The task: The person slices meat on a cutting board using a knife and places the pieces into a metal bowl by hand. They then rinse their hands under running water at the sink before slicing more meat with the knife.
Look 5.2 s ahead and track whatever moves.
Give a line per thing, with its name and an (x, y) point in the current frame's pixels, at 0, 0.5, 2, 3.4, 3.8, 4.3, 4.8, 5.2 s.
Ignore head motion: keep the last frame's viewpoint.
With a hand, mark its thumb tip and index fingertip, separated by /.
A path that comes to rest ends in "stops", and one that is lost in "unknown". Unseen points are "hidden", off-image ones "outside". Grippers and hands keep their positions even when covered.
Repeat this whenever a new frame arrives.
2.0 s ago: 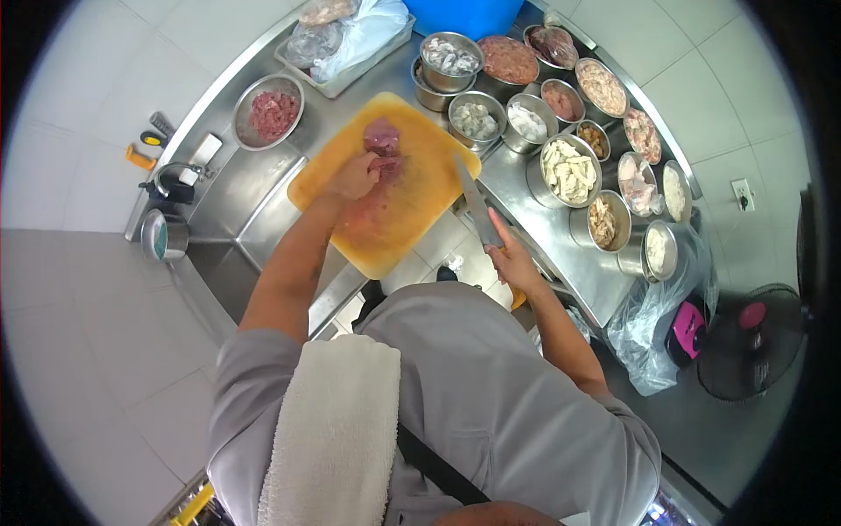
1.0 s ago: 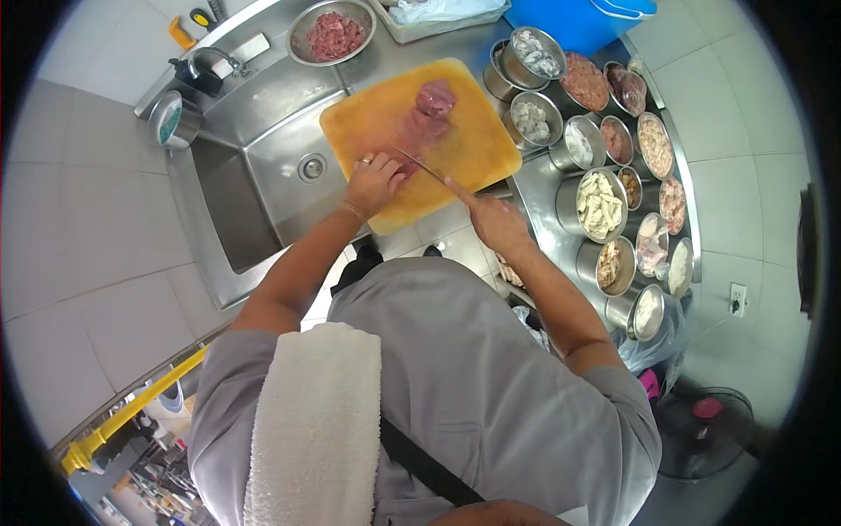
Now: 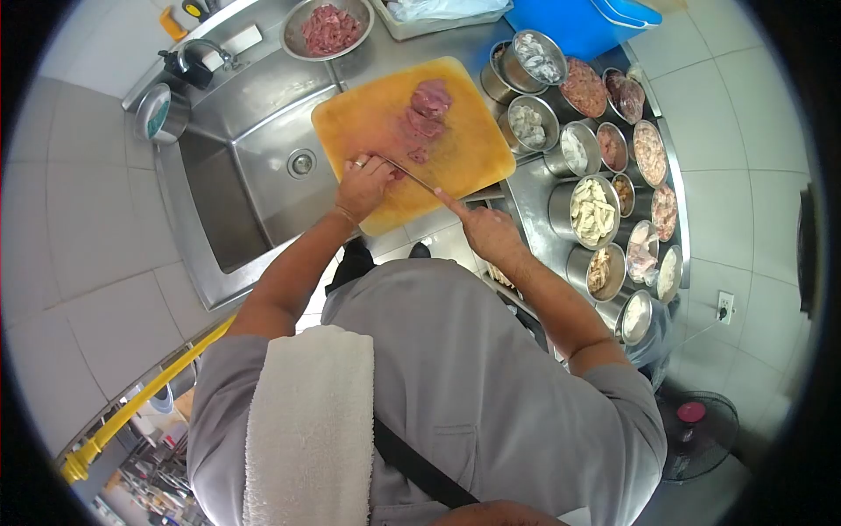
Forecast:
yellow-handled knife: (436, 192) (441, 186) (496, 200) (500, 224) (494, 222) (441, 192) (426, 188) (443, 189)
slice of raw meat: (394, 175) (393, 175) (425, 154) hidden hidden hidden hidden hidden
slice of raw meat: (422, 125) (422, 125) (422, 125) (437, 120) (414, 112) (393, 160) (399, 166) (396, 169)
left hand: (393, 179)/(394, 170) (390, 180)/(391, 171) (415, 156)/(429, 142) (421, 138)/(427, 130) (414, 121)/(422, 113) (366, 152)/(358, 130) (392, 162)/(392, 156) (388, 166)/(390, 161)
right hand: (475, 226)/(443, 188) (451, 195)/(436, 162) (497, 225)/(507, 183) (491, 246)/(515, 213) (488, 243)/(508, 206) (460, 224)/(447, 182) (449, 223)/(428, 181) (453, 202)/(441, 165)

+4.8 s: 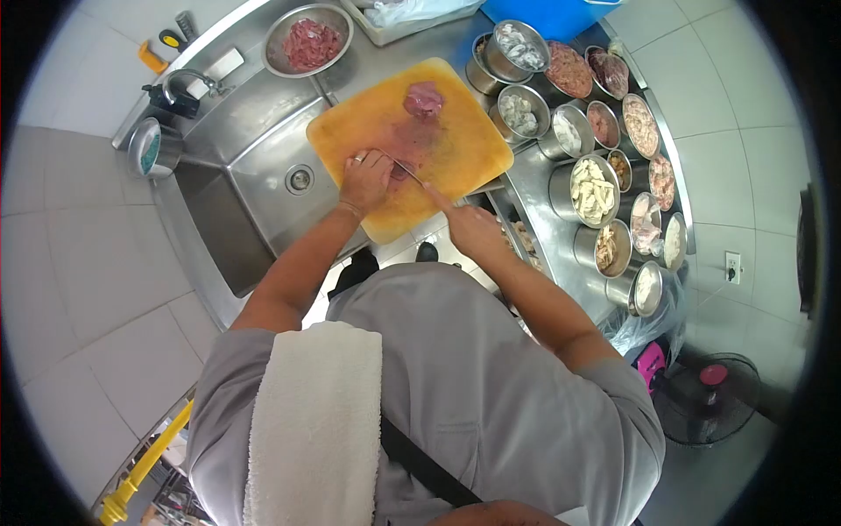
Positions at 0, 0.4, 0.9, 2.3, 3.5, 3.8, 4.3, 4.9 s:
yellow-handled knife: (428, 189) (445, 188) (423, 189) (402, 178) (499, 196) (504, 201) (473, 212) (455, 224)
handful of cut meat strips: hidden hidden hidden hidden (432, 142) (417, 129) (306, 45) hidden
left hand: (391, 168)/(391, 162) (388, 172)/(389, 167) (385, 176)/(390, 164) (382, 181)/(385, 170) (444, 167)/(446, 159) (423, 147)/(423, 144) (311, 44)/(307, 30) (426, 165)/(425, 165)
right hand: (455, 220)/(429, 182) (456, 200)/(440, 164) (455, 225)/(427, 185) (438, 215)/(410, 175) (500, 219)/(509, 177) (504, 225)/(515, 186) (479, 237)/(480, 196) (447, 256)/(467, 221)

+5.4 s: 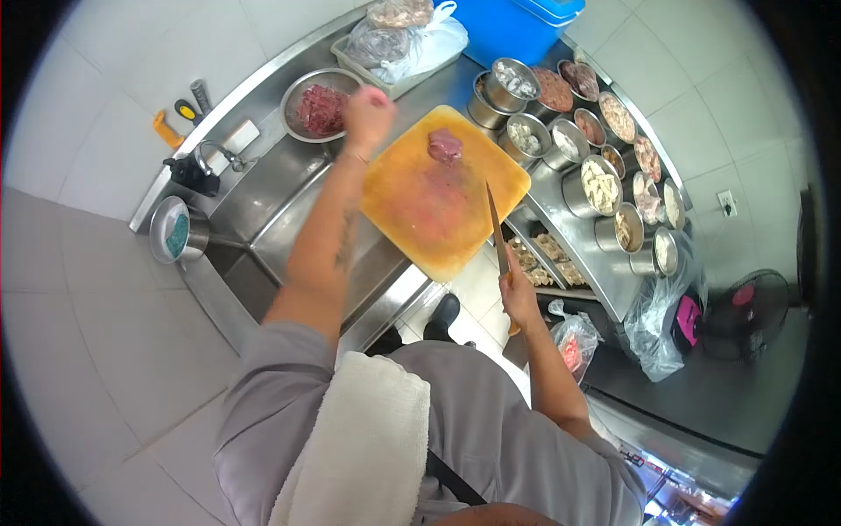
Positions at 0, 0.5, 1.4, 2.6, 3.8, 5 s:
yellow-handled knife: (501, 252) (494, 238) (447, 245) (451, 251) (281, 234) (315, 205)
chrome faucet handle: (240, 163) (240, 163) (240, 163) (240, 163) (240, 163) (223, 158)
left hand: (388, 102)/(386, 100) (262, 173)/(264, 170) (260, 200)/(263, 197) (262, 200)/(270, 194) (266, 232)/(276, 223) (256, 180)/(236, 156)
right hand: (503, 281)/(510, 247) (490, 265)/(498, 232) (451, 269)/(453, 231) (447, 276)/(452, 243) (278, 228)/(274, 232) (349, 224)/(335, 199)

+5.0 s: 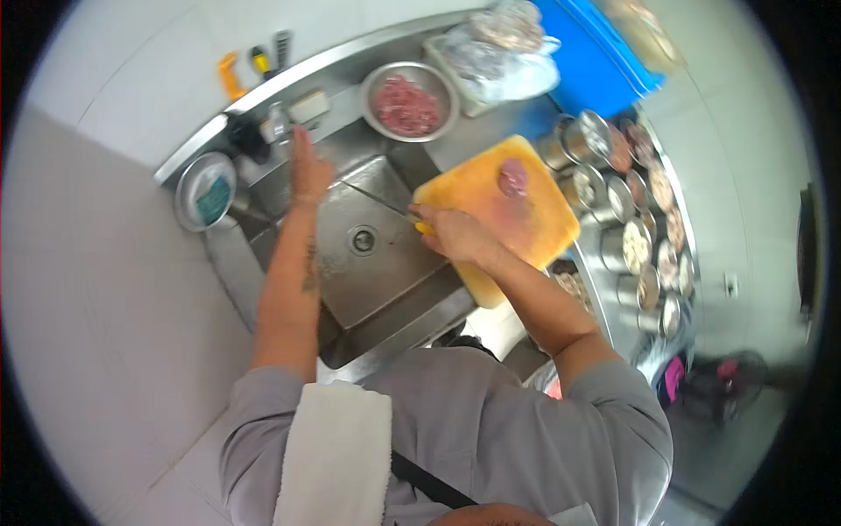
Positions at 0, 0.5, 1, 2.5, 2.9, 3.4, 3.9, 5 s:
yellow-handled knife: (394, 209) (559, 237) (576, 233) (551, 239) (559, 246) (577, 247) (573, 248) (476, 259)
chunk of raw meat: (513, 179) (513, 179) (472, 151) (329, 195) (352, 226) (441, 201) (501, 194) (332, 216)
chrome faucet handle: (294, 128) (322, 132) (322, 132) (306, 138) stops
left hand: (321, 160)/(304, 128) (448, 172)/(442, 146) (476, 156)/(475, 145) (339, 170)/(317, 142) (354, 231)/(340, 219) (455, 195)/(442, 188) (512, 186)/(502, 180) (335, 202)/(327, 194)
right hand: (429, 238)/(417, 208) (559, 266)/(561, 241) (579, 257)/(581, 237) (553, 268)/(555, 249) (565, 272)/(566, 251) (576, 276)/(577, 259) (574, 269)/(576, 252) (473, 274)/(473, 256)

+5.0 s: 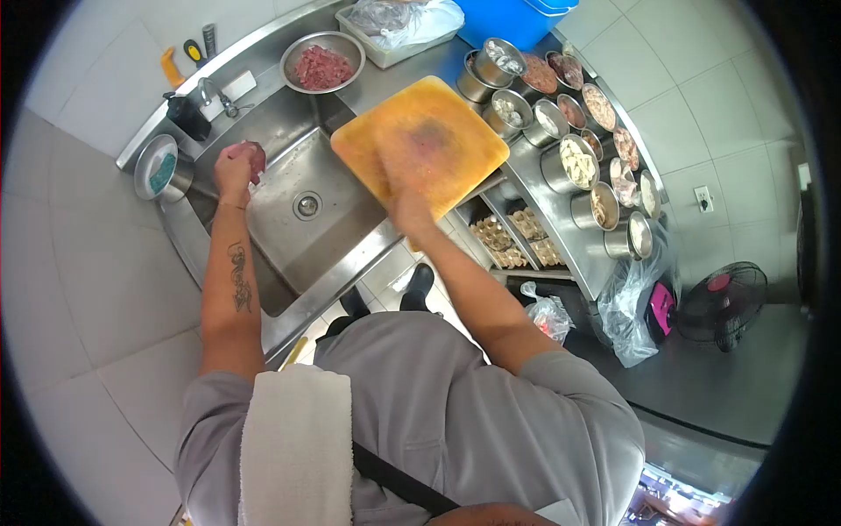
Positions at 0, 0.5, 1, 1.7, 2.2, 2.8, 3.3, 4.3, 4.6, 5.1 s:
yellow-handled knife: (394, 184) (373, 207) (315, 206) (480, 160) (461, 156) (459, 161) (462, 158) (464, 155) (439, 143) (469, 148)
chunk of raw meat: (251, 159) (243, 162) (236, 166) (422, 140) (430, 135) (427, 139) (436, 122) stops
left hand: (252, 146)/(247, 142) (239, 147)/(234, 144) (229, 154)/(221, 152) (400, 130)/(392, 128) (425, 141)/(421, 132) (415, 149)/(407, 139) (409, 148)/(408, 135) (417, 146)/(421, 132) stops
right hand: (392, 198)/(392, 184) (373, 223)/(375, 208) (341, 232)/(332, 210) (490, 175)/(486, 157) (490, 187)/(468, 157) (480, 182)/(464, 153) (482, 181)/(467, 150) (496, 183)/(473, 154) (465, 171)/(442, 144) (486, 170)/(472, 141)

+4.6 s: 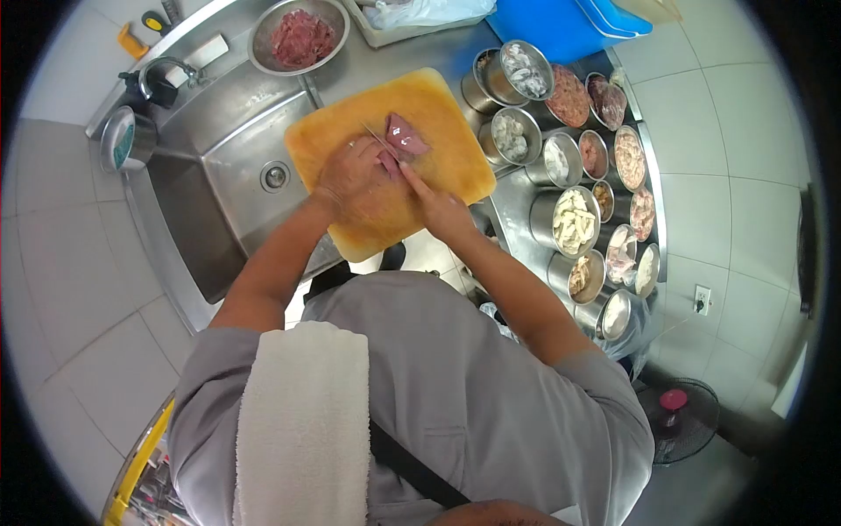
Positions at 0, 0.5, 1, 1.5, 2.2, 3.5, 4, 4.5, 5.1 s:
yellow-handled knife: (403, 164) (440, 179) (431, 180) (419, 169) (405, 160) (445, 195) (439, 195) (415, 203) (425, 183)
slice of raw meat: (388, 162) (395, 164) (396, 161) (393, 162) (392, 160) (399, 164) (371, 172) stops
left hand: (377, 165)/(386, 148) (381, 161)/(388, 148) (380, 161)/(387, 151) (379, 157)/(385, 148) (380, 160)/(381, 154) (418, 181)/(425, 167) (352, 168)/(332, 150) (368, 174)/(369, 168) (364, 172)/(365, 168)
right hand: (426, 205)/(406, 167) (454, 208)/(445, 172) (464, 222)/(442, 183) (457, 208)/(426, 170) (435, 199)/(416, 166) (464, 225)/(454, 187) (460, 230)/(449, 190) (447, 242)/(423, 201) (443, 212)/(431, 173)

